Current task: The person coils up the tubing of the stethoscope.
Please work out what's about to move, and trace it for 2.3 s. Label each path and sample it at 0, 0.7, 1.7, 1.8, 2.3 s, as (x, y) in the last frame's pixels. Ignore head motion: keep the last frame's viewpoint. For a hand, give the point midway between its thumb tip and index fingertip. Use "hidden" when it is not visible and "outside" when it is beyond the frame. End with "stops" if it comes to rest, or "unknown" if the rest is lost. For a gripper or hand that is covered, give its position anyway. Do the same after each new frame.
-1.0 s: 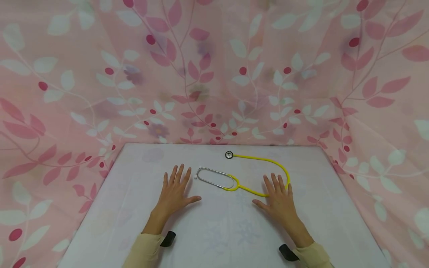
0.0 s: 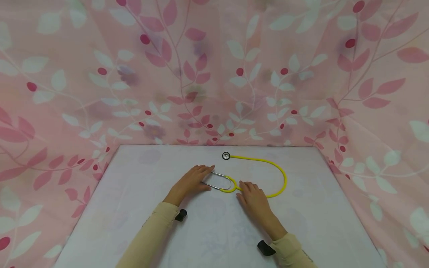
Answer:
left hand: (211, 179) (213, 180) (210, 183) (207, 182) (209, 190)
right hand: (238, 189) (238, 191) (244, 193) (249, 193) (244, 186)

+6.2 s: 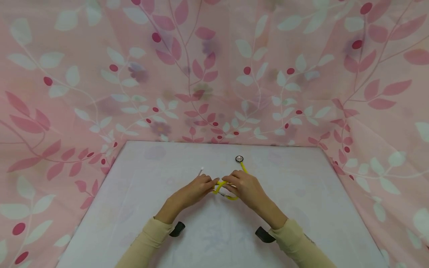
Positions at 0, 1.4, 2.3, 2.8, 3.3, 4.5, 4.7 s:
left hand: (214, 188) (219, 185) (217, 181) (212, 177) (210, 177) (217, 187) (218, 186)
right hand: (222, 186) (225, 180) (220, 186) (218, 196) (220, 198) (226, 176) (227, 175)

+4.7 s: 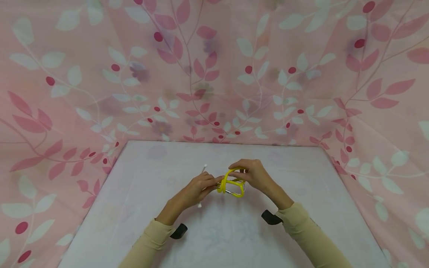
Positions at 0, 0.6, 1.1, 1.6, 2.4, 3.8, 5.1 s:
yellow stethoscope: (225, 184) (227, 185) (228, 184) (226, 179) (219, 174) (221, 178) (231, 190)
left hand: (219, 186) (221, 186) (221, 184) (220, 179) (212, 172) (216, 179) (224, 190)
right hand: (229, 174) (230, 175) (229, 178) (227, 181) (225, 193) (230, 190) (235, 177)

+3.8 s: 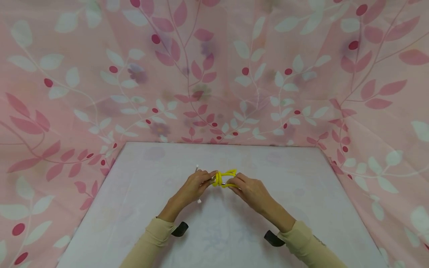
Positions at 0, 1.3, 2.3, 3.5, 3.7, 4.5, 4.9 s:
yellow stethoscope: (219, 179) (228, 190) (228, 182) (218, 174) stops
left hand: (214, 179) (222, 190) (221, 182) (211, 172) (212, 172) (212, 175) (214, 175)
right hand: (228, 190) (233, 177) (230, 184) (222, 196) (220, 196) (228, 185) (232, 180)

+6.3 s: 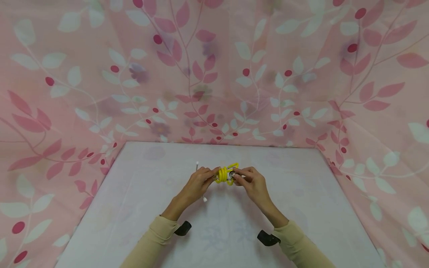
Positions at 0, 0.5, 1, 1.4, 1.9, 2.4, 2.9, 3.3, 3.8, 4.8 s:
yellow stethoscope: (223, 175) (224, 177) (226, 182) (227, 183) (225, 184) (224, 185) (224, 185) (225, 186) (224, 184) (225, 181)
left hand: (217, 175) (217, 177) (219, 182) (220, 183) (220, 184) (218, 184) (219, 185) (219, 185) stops
right hand: (233, 175) (235, 174) (235, 181) stops

